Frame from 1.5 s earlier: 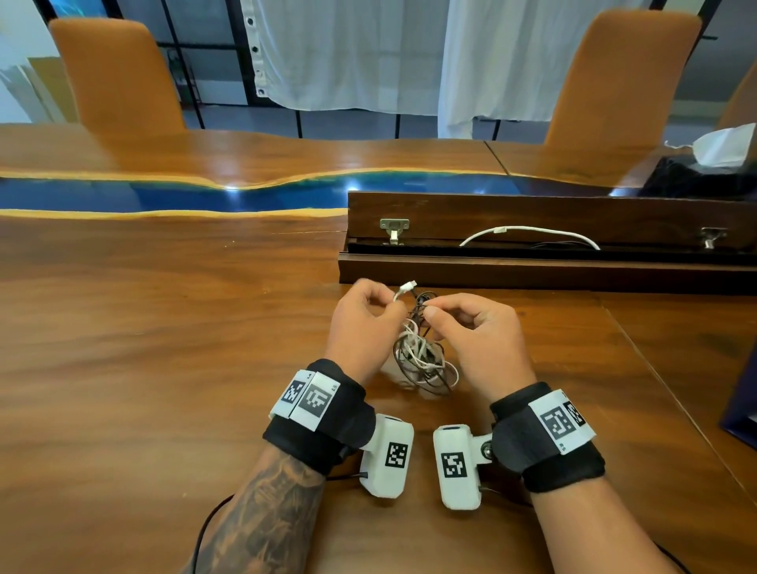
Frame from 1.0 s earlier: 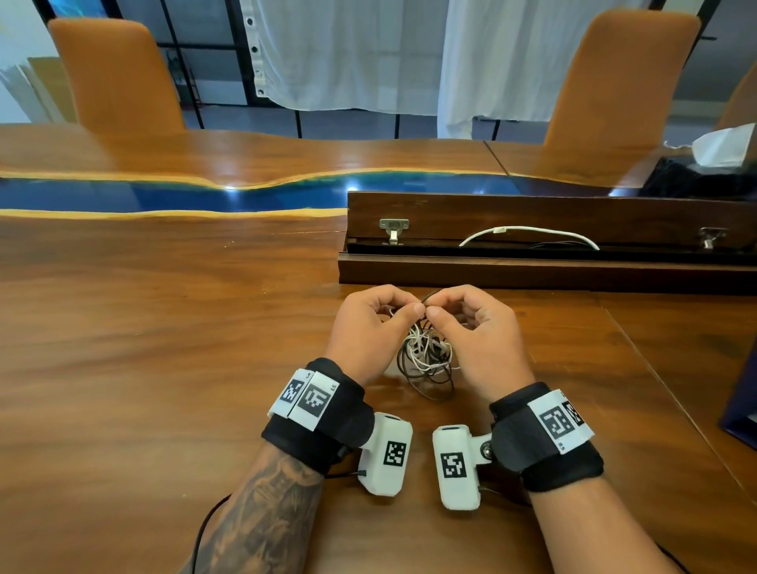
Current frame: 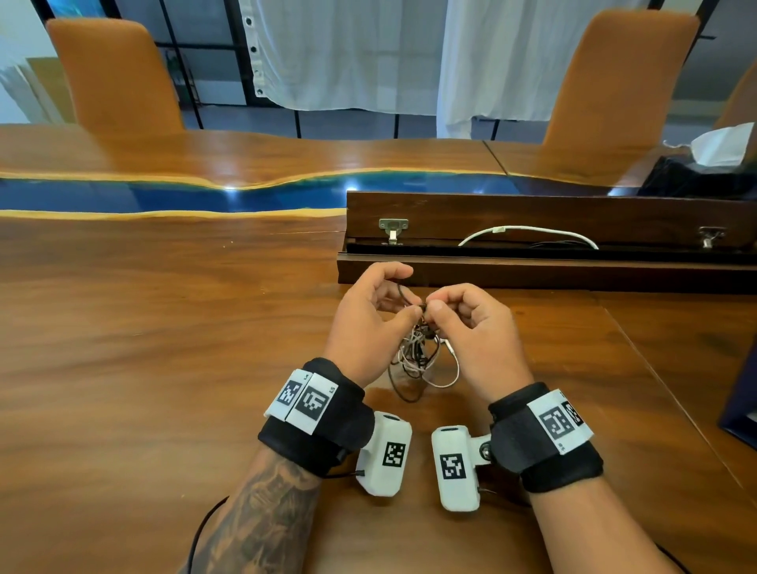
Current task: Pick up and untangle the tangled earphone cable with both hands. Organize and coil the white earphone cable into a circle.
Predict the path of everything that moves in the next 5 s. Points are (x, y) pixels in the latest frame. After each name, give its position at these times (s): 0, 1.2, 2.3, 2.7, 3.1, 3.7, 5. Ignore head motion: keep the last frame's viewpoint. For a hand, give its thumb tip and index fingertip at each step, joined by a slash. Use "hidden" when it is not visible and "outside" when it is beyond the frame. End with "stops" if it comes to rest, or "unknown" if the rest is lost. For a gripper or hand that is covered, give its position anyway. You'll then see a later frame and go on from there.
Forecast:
tangled white and black earphones: (420, 349) (426, 344) (455, 354) (463, 371) (440, 363) (422, 351) (399, 319)
left hand: (418, 310)/(413, 272) (401, 298)/(407, 265) (373, 289)/(370, 276) (371, 257)/(372, 296) (335, 250)/(393, 280) (432, 318)/(421, 322) (376, 276)/(385, 275)
right hand: (434, 304)/(427, 301) (450, 289)/(443, 301) (467, 285)/(464, 299) (449, 292)/(448, 312) (412, 332)/(415, 323) (439, 301)/(441, 319) (467, 281)/(437, 290)

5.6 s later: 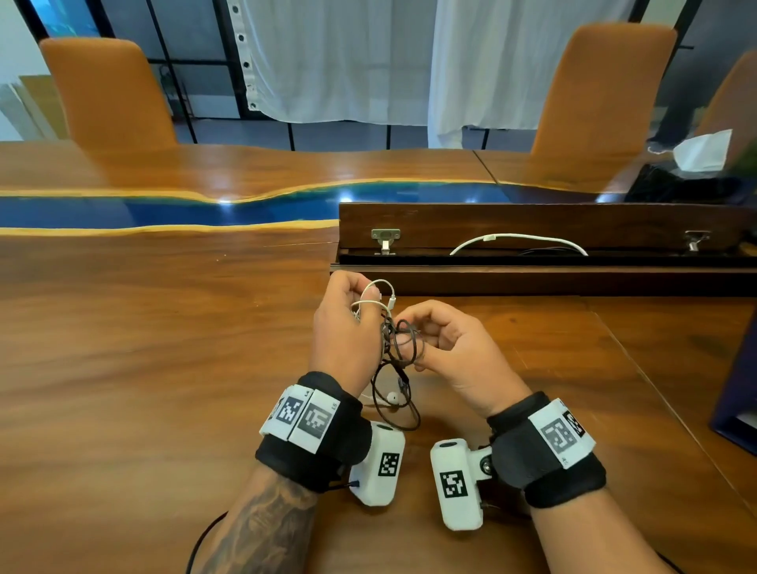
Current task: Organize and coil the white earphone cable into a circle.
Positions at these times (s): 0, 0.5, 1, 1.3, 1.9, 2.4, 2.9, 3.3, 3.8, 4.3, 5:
tangled white and black earphones: (390, 337) (419, 344) (421, 349) (418, 358) (415, 359) (418, 366) (404, 358) (405, 378) (404, 386) (404, 384) (439, 373)
left hand: (370, 285)/(373, 288) (397, 314)/(393, 271) (398, 308)/(406, 303) (402, 305)/(404, 280) (395, 300)/(398, 292) (414, 320)/(421, 320) (387, 292)/(398, 302) (393, 316)/(407, 305) (396, 317)/(413, 317) (400, 306)/(418, 302) (380, 293)/(385, 295)
right hand: (398, 345)/(396, 325) (429, 311)/(429, 310) (422, 323)/(431, 330) (423, 324)/(434, 331) (426, 317)/(433, 323) (419, 324)/(420, 320) (418, 339)/(409, 326) (411, 333)/(411, 336) (417, 343)/(416, 331) (411, 343)/(423, 342) (424, 314)/(424, 319)

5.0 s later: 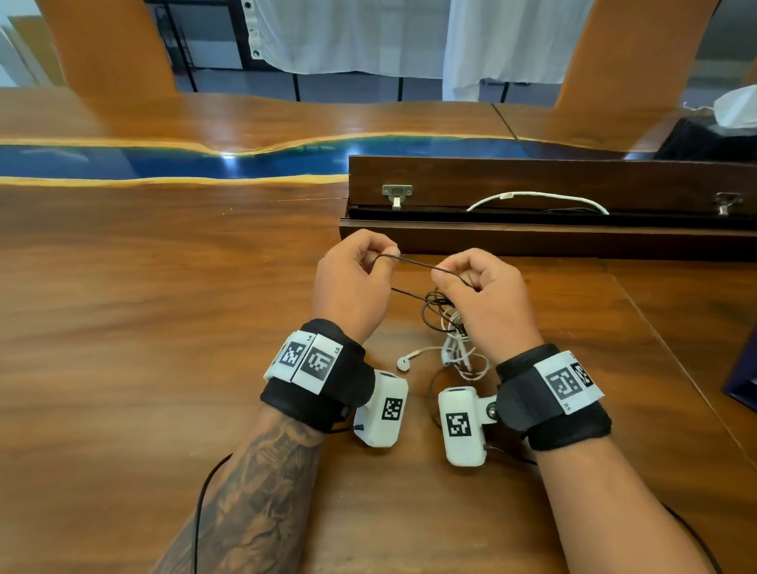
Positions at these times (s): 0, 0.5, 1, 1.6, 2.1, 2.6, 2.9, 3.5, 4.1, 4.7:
tangled white and black earphones: (451, 328) (456, 321) (458, 311) (463, 307) (458, 316) (433, 279) (440, 292) (430, 320) (428, 311) (436, 346)
left hand: (393, 245)/(398, 247) (395, 246)/(398, 247) (389, 249)/(388, 247) (348, 228)/(369, 231) (330, 215)/(362, 222) (362, 224)/(375, 229) (397, 232)/(409, 266) (361, 249)/(384, 225) (390, 268)/(393, 269) (408, 286)/(401, 289)
right hand: (438, 268)/(438, 273) (463, 255)/(449, 278) (474, 248)/(457, 281) (497, 239)/(464, 277) (479, 249)/(456, 292) (476, 255)/(467, 299) (439, 278)/(453, 288) (452, 298)/(445, 310) (419, 325)/(427, 300) (427, 319)/(427, 318)

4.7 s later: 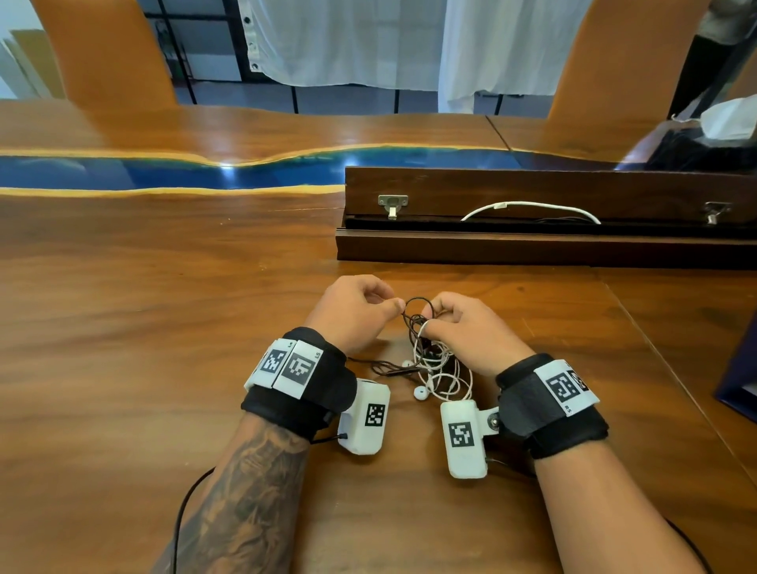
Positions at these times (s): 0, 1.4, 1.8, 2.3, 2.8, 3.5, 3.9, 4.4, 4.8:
tangled white and black earphones: (432, 354) (433, 346) (424, 339) (410, 334) (404, 325) (402, 336) (408, 337) (407, 332) (414, 333)
left hand: (403, 295)/(397, 298) (388, 287)/(396, 302) (383, 273)/(382, 257) (396, 290)/(398, 291) (390, 278)/(402, 277) (407, 289)/(392, 311) (407, 293)/(406, 306) (406, 283)/(388, 311) (411, 288)/(400, 313)
right hand: (422, 327)/(422, 326) (429, 311)/(409, 302) (434, 318)/(418, 294) (423, 298)/(416, 296) (411, 322)/(407, 298) (420, 307)/(412, 317) (426, 306)/(421, 308) (424, 300)/(418, 299) (429, 298)/(430, 296)

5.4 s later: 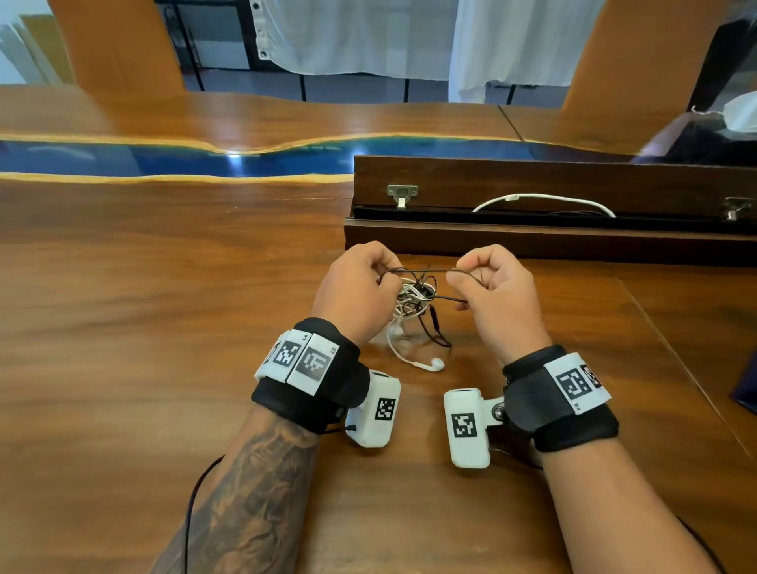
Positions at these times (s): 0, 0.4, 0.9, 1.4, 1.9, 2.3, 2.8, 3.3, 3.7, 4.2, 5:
tangled white and black earphones: (413, 302) (414, 310) (415, 305) (410, 303) (413, 304) (413, 307) (415, 311) (409, 307) (406, 303) (413, 298) (409, 323)
left hand: (389, 272)/(401, 274) (424, 272)/(423, 279) (401, 292)/(416, 286) (403, 288)/(420, 281) (402, 290)/(420, 280) (399, 286)/(420, 284) (412, 294)/(427, 302) (401, 275)/(411, 290) (404, 272)/(422, 284) (411, 269)/(416, 268) (414, 270)/(417, 277)
right hand: (453, 274)/(457, 270) (473, 249)/(436, 275) (455, 275)/(444, 276) (429, 287)/(426, 288) (439, 288)/(440, 273) (450, 266)/(425, 273) (445, 274)/(438, 276) (441, 283)/(448, 275) (468, 282)/(457, 276) (450, 261)/(440, 269) (438, 284)/(435, 289)

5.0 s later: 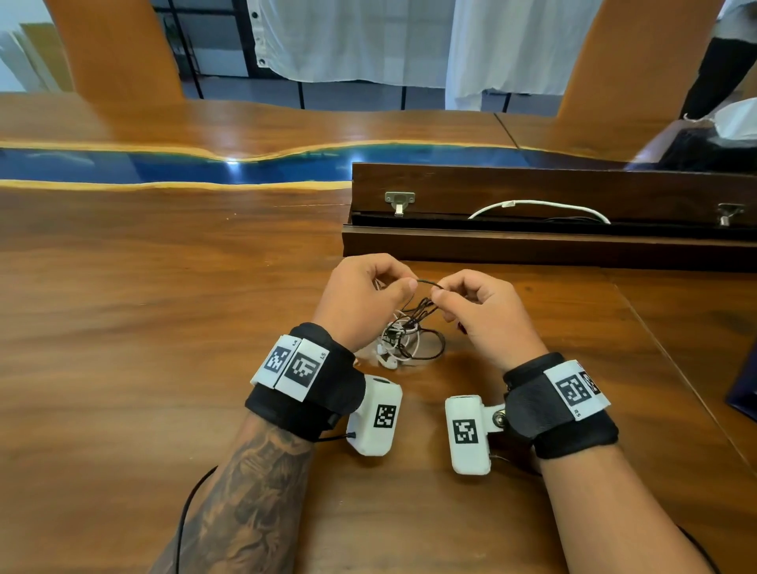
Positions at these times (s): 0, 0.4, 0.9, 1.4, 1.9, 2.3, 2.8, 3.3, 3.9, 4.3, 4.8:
tangled white and black earphones: (407, 329) (407, 321) (415, 324) (421, 313) (386, 274) (383, 265) (397, 296) (416, 311) (422, 298) stops
left hand: (412, 276)/(414, 284) (399, 267)/(407, 271) (395, 255)/(400, 250) (409, 277)/(407, 285) (332, 235)/(341, 238) (326, 235)/(333, 240) (366, 245)/(372, 253) (424, 277)/(416, 272) (408, 278)/(413, 285) (408, 280)/(410, 272) (408, 273)/(414, 276)
right hand: (435, 290)/(432, 296) (442, 304)/(432, 312) (415, 314)/(427, 322) (424, 295)/(424, 301) (478, 305)/(465, 280) (502, 264)/(492, 245) (465, 267)/(447, 255) (430, 293)/(429, 293) (450, 271)/(451, 268) (426, 284)/(430, 282) (433, 283)/(430, 274)

